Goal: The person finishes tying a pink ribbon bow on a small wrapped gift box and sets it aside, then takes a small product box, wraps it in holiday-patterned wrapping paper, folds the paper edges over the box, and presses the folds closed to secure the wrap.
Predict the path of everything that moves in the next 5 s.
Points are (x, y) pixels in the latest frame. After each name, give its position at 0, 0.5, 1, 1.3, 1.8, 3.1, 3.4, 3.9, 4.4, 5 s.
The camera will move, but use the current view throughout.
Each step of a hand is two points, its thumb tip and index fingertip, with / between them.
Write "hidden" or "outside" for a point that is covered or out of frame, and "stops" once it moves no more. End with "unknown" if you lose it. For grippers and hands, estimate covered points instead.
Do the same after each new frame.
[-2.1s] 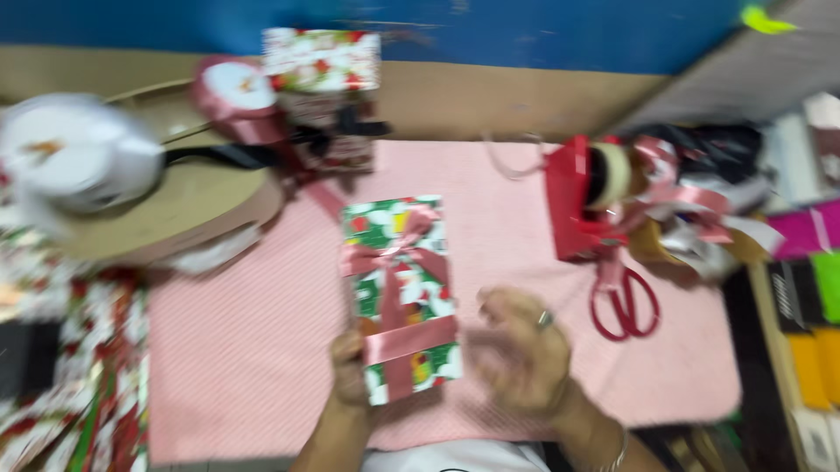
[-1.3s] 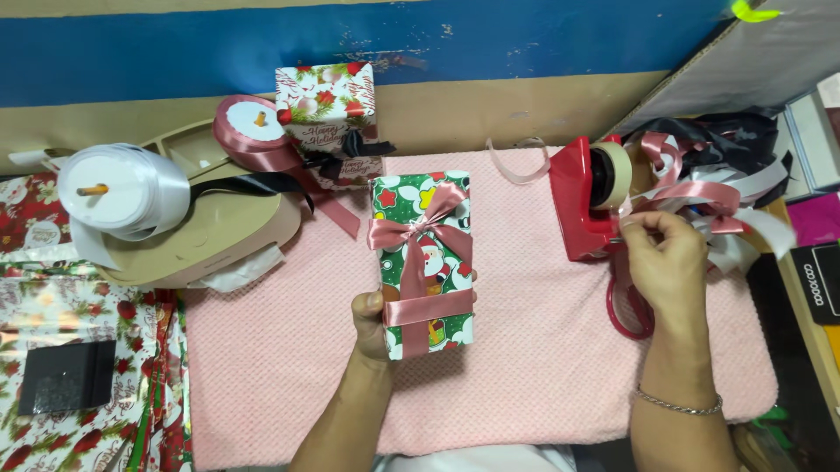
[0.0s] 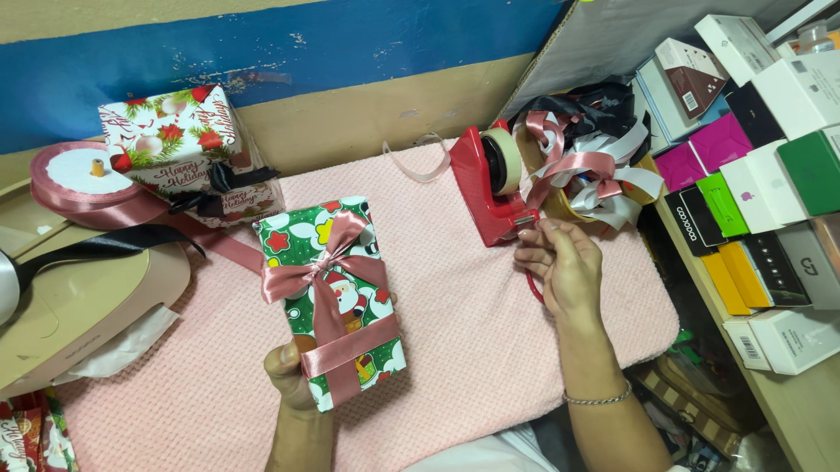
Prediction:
green Christmas gift box with pink ribbon bow: (333, 302) (348, 301) (373, 310) (374, 315) (387, 301) (401, 322) (380, 317) (383, 305) (379, 305) (376, 307)
left hand: (290, 349)/(335, 266) (302, 350)/(344, 303) (328, 359)/(372, 292) (345, 364)/(374, 290) (388, 347)/(340, 276) (379, 373)/(379, 284) (384, 362)/(348, 285) (372, 359)/(316, 317) (338, 344)/(343, 321) (340, 346)/(324, 314)
right hand: (552, 225)/(543, 225) (542, 236)/(538, 237) (546, 245)/(543, 256) (517, 274)/(513, 279) (418, 379)/(421, 368) (411, 386)/(458, 358) (417, 396)/(440, 351) (430, 360)/(426, 315) (432, 359)/(418, 319) (428, 358)/(417, 320)

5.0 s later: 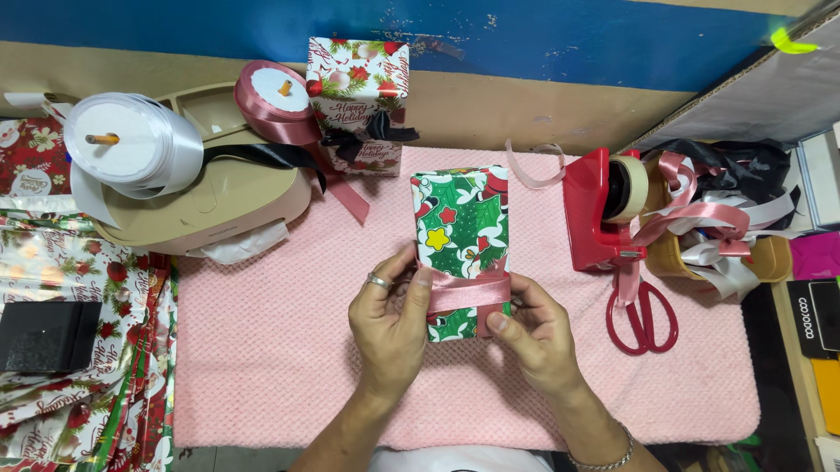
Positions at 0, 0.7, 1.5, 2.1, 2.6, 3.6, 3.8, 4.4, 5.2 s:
green Christmas gift box with pink ribbon bow: (462, 253) (457, 253) (449, 269) (470, 265) (468, 275) (456, 260) (454, 259) (447, 240) (440, 282)
left hand: (426, 275)/(415, 244) (440, 283)/(421, 246) (400, 293)/(450, 268) (439, 293)/(438, 258) (456, 277)/(448, 252) (429, 252)/(436, 233) (428, 252)/(434, 232) (418, 240)/(426, 220) (401, 312)/(446, 245)
right hand: (496, 316)/(490, 280) (493, 316)/(489, 276) (532, 279)/(530, 247) (510, 256)/(501, 244) (507, 265)/(499, 245) (497, 272)/(491, 250) (496, 270)/(488, 247) (491, 293)/(486, 271) (527, 335)/(508, 293)

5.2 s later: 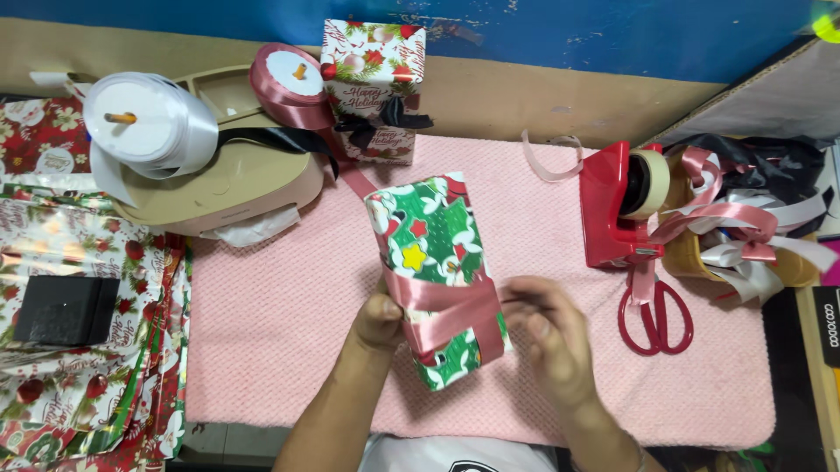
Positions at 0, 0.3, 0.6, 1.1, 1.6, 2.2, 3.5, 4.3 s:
green Christmas gift box with pink ribbon bow: (438, 279) (442, 280) (450, 258) (429, 253) (458, 252) (456, 252) (477, 279) (472, 276)
left hand: (399, 309)/(446, 242) (401, 314)/(440, 237) (451, 294)/(429, 245) (437, 271)/(430, 257) (462, 271)/(456, 253) (463, 268)/(455, 254) (477, 295)/(471, 274) (481, 297)/(471, 270)
right hand: (525, 333)/(507, 291) (499, 344)/(468, 313) (494, 328)/(483, 302) (517, 307)/(512, 281) (624, 221)/(624, 218) (630, 235)/(645, 229) (505, 285)/(508, 281) (519, 281)/(516, 272)

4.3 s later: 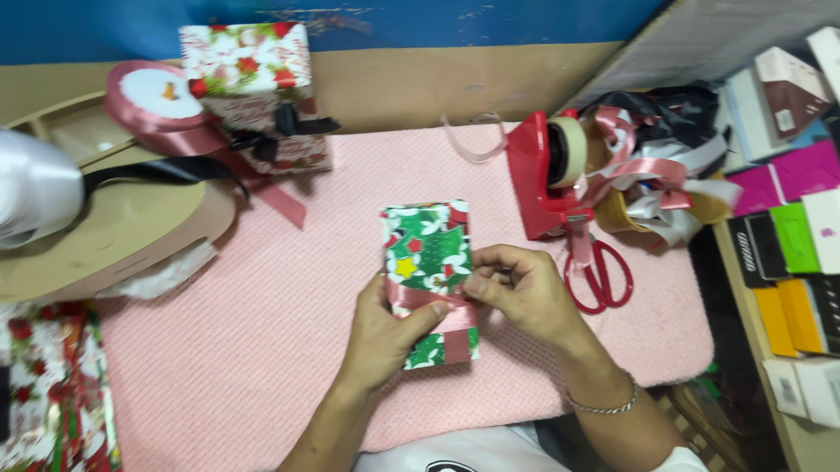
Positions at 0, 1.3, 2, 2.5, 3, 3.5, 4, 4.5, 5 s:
green Christmas gift box with pink ribbon bow: (430, 283) (421, 274) (429, 279) (429, 282) (430, 284) (428, 284) (410, 275) (426, 288) (422, 273)
left hand: (442, 305)/(428, 276) (438, 298)/(421, 270) (441, 303)/(423, 274) (440, 308)/(425, 277) (439, 308)/(424, 281) (440, 312)/(425, 281) (433, 293)/(408, 271) (401, 319)/(390, 279) (400, 303)/(392, 269)
right hand: (478, 279)/(474, 269) (578, 231)/(568, 234) (488, 305)/(486, 299) (451, 302)/(466, 299) (445, 299)/(467, 298) (450, 299)/(483, 266) (437, 352)/(470, 269) (490, 367)/(430, 294) (466, 265)/(443, 255)

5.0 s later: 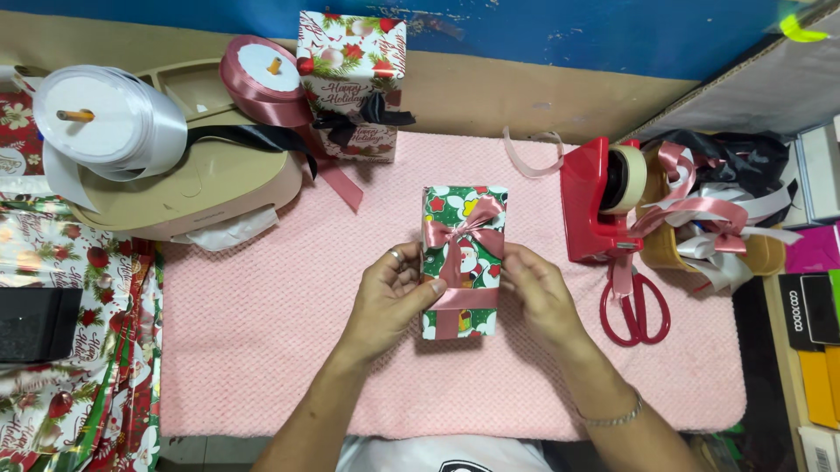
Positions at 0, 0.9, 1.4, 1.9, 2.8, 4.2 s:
green Christmas gift box with pink ribbon bow: (462, 262) (460, 267) (460, 262) (455, 251) (454, 254) (444, 261)
left hand: (438, 285)/(434, 253) (440, 284)/(435, 255) (438, 280)/(435, 252) (428, 229)/(411, 226) (418, 220)/(401, 203) (436, 262)/(404, 225)
right hand: (507, 262)/(483, 250) (505, 250)/(473, 251) (501, 256)/(476, 241) (471, 286)/(463, 272) (471, 288)/(460, 275) (463, 293)/(453, 278)

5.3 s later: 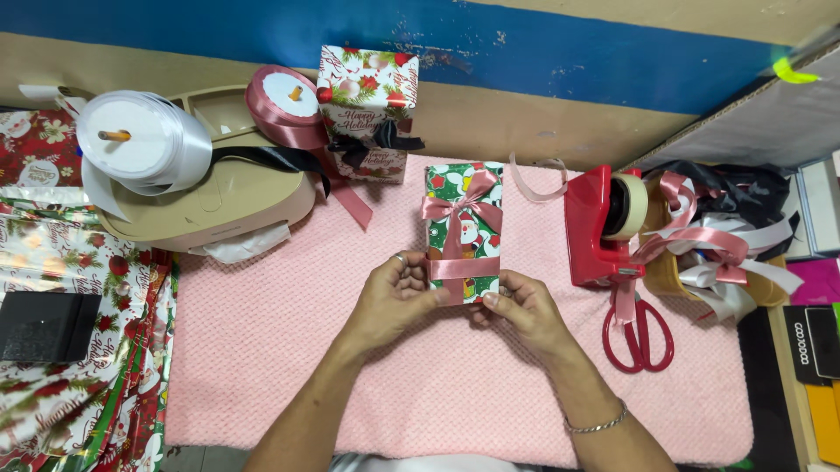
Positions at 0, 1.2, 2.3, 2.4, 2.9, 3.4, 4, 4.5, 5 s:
green Christmas gift box with pink ribbon bow: (463, 233) (457, 227) (472, 289) (472, 279) (464, 292) (460, 296) (476, 301) (482, 318) (462, 277)
left hand: (441, 286)/(436, 261) (451, 262)/(410, 221) (431, 292)/(441, 261) (455, 305)/(420, 254) (467, 309)/(443, 251) (418, 300)/(476, 274) (436, 317)/(440, 288) (452, 335)/(454, 328) (426, 252)/(395, 219)
right hand: (488, 295)/(476, 288) (481, 297)/(476, 280) (509, 264)/(498, 260) (503, 262)/(501, 262) (525, 272)/(508, 269) (497, 297)/(486, 277) (496, 329)/(522, 300) (503, 332)/(523, 325) (495, 256)/(481, 236)

